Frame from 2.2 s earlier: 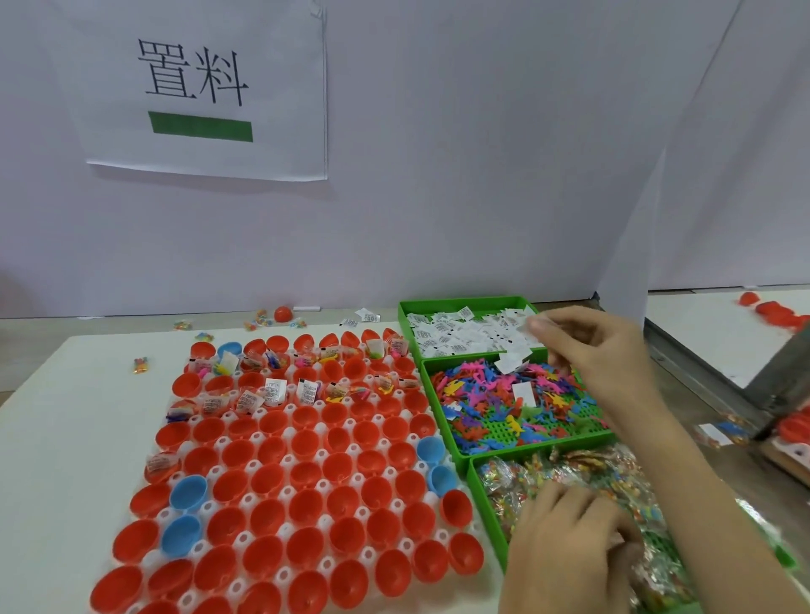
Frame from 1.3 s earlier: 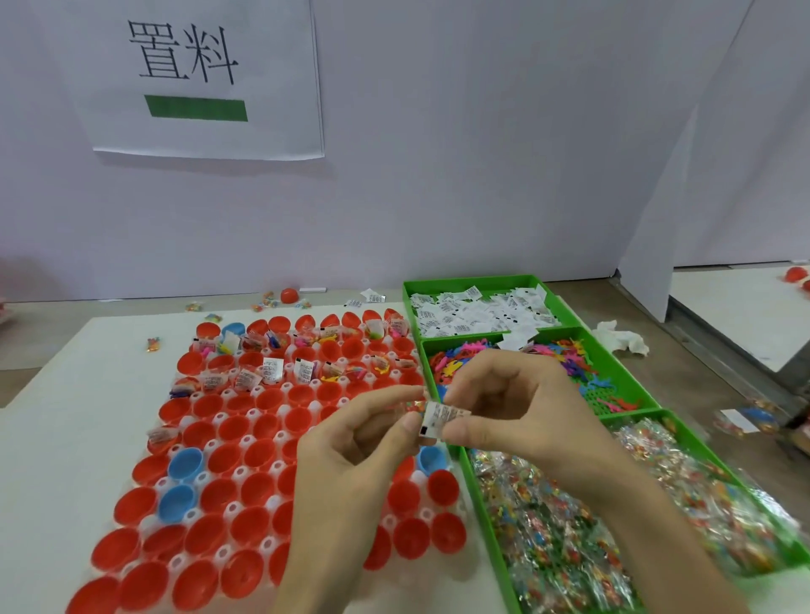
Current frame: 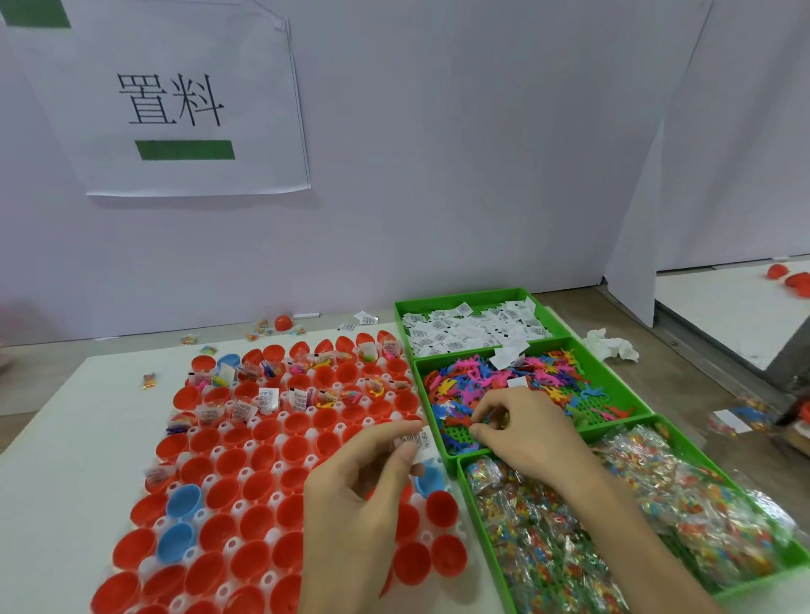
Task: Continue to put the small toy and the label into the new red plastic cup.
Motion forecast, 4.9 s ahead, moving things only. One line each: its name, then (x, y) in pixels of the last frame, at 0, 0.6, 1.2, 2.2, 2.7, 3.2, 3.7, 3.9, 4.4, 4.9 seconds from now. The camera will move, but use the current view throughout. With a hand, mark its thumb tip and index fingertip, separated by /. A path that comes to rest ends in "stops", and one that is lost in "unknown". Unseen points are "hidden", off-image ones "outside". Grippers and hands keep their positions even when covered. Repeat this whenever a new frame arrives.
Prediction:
red toy bundled with label and packet: (416, 443) (417, 434) (403, 437) (403, 435) (390, 433) (200, 361) hidden hidden hidden (198, 466)
left hand: (408, 448)/(425, 426) (392, 437)/(417, 420) (393, 436)/(422, 404) (391, 450)/(405, 430) (375, 429)/(387, 419) (355, 423)/(364, 424) unknown
right hand: (466, 425)/(470, 428) (435, 416)/(429, 416) (404, 433)/(413, 418) (413, 430)/(417, 422) (400, 437)/(387, 418) (212, 359)/(201, 348) unknown

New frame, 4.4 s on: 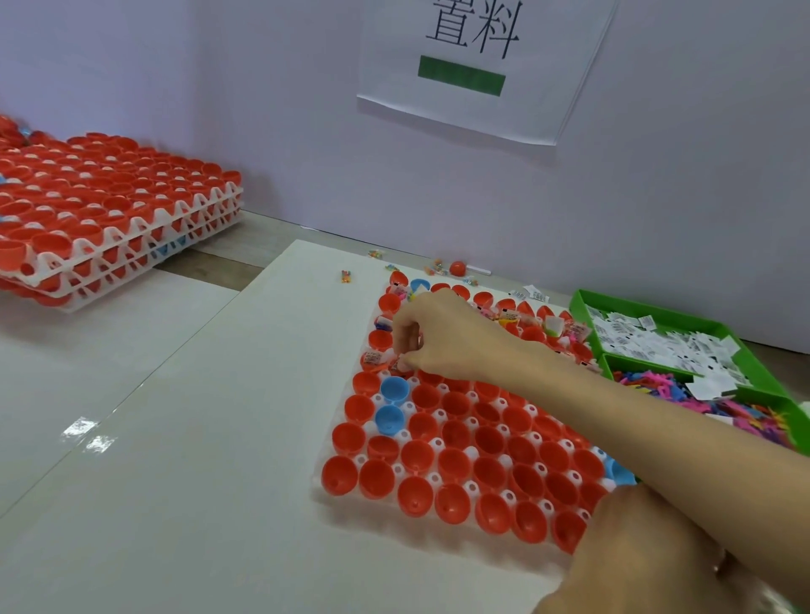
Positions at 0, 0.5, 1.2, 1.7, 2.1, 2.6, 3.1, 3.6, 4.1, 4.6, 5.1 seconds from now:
blue toy bundled with label and packet: hidden hidden hidden hidden hidden hidden hidden (768, 430) (712, 436) (722, 453) (707, 449)

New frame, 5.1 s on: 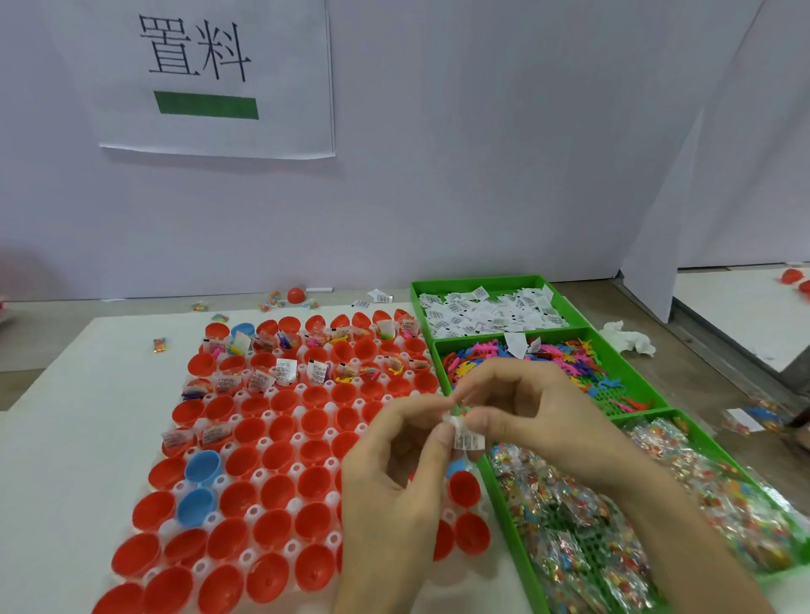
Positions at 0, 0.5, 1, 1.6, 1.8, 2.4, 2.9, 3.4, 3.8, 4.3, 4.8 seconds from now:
blue toy bundled with label and packet: (464, 432) (451, 422) (466, 429) (475, 434) (477, 439) (440, 412) (426, 416) (422, 412) (433, 408) (444, 412) hidden
left hand: (456, 421)/(467, 408) (446, 421)/(451, 399) (449, 429)/(464, 409) (458, 433)/(472, 414) (460, 435)/(479, 426) (426, 419)/(436, 408) (409, 419)/(420, 410) (411, 416)/(419, 409) (431, 419)/(432, 403) (434, 417)/(441, 415) unknown
right hand: (457, 409)/(451, 400) (444, 417)/(439, 415) (539, 357)/(534, 363) (533, 378)/(528, 378) (536, 371)/(533, 365) (446, 389)/(437, 367) (438, 399)/(424, 384) (431, 405)/(425, 394) (443, 398)/(435, 387) (448, 420)/(437, 409) unknown

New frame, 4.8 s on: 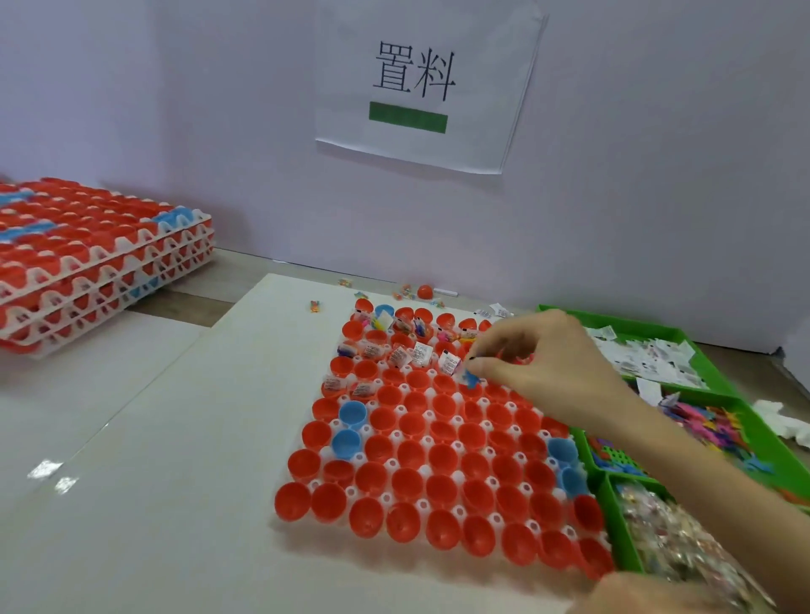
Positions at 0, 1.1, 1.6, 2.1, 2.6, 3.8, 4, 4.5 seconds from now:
yellow toy bundled with label and packet: hidden hidden hidden hidden (681, 377) (622, 447) (619, 442) (652, 503)

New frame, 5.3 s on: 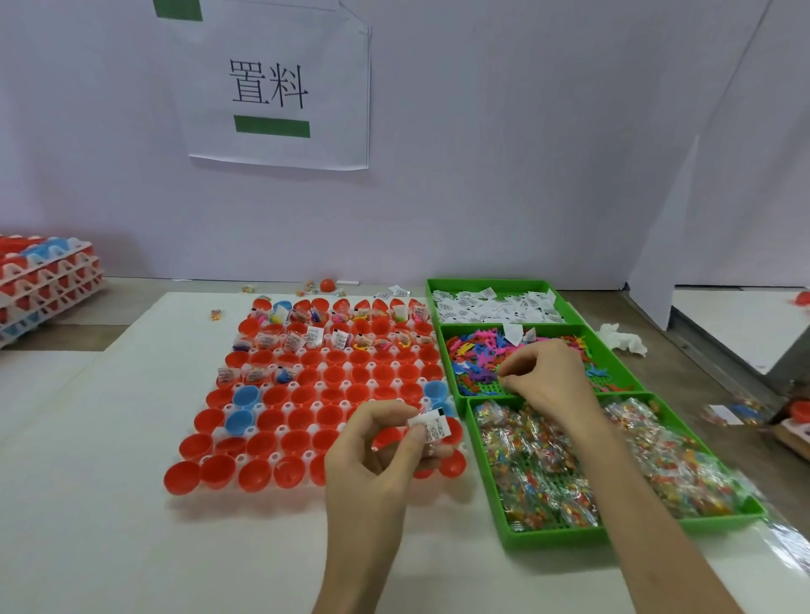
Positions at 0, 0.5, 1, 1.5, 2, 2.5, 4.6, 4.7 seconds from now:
yellow toy bundled with label and packet: (430, 425) (409, 419) (381, 415) (381, 411) (385, 419) (382, 418) hidden hidden
left hand: (425, 426)/(423, 418) (400, 416)/(405, 393) (378, 408)/(374, 381) (379, 411)/(372, 382) (384, 411)/(385, 389) (375, 410)/(372, 399) unknown
right hand: (501, 379)/(492, 373) (490, 354)/(485, 346) (388, 403)/(388, 395) (381, 390)/(383, 383) (379, 397)/(380, 388) (378, 397)/(374, 396) unknown

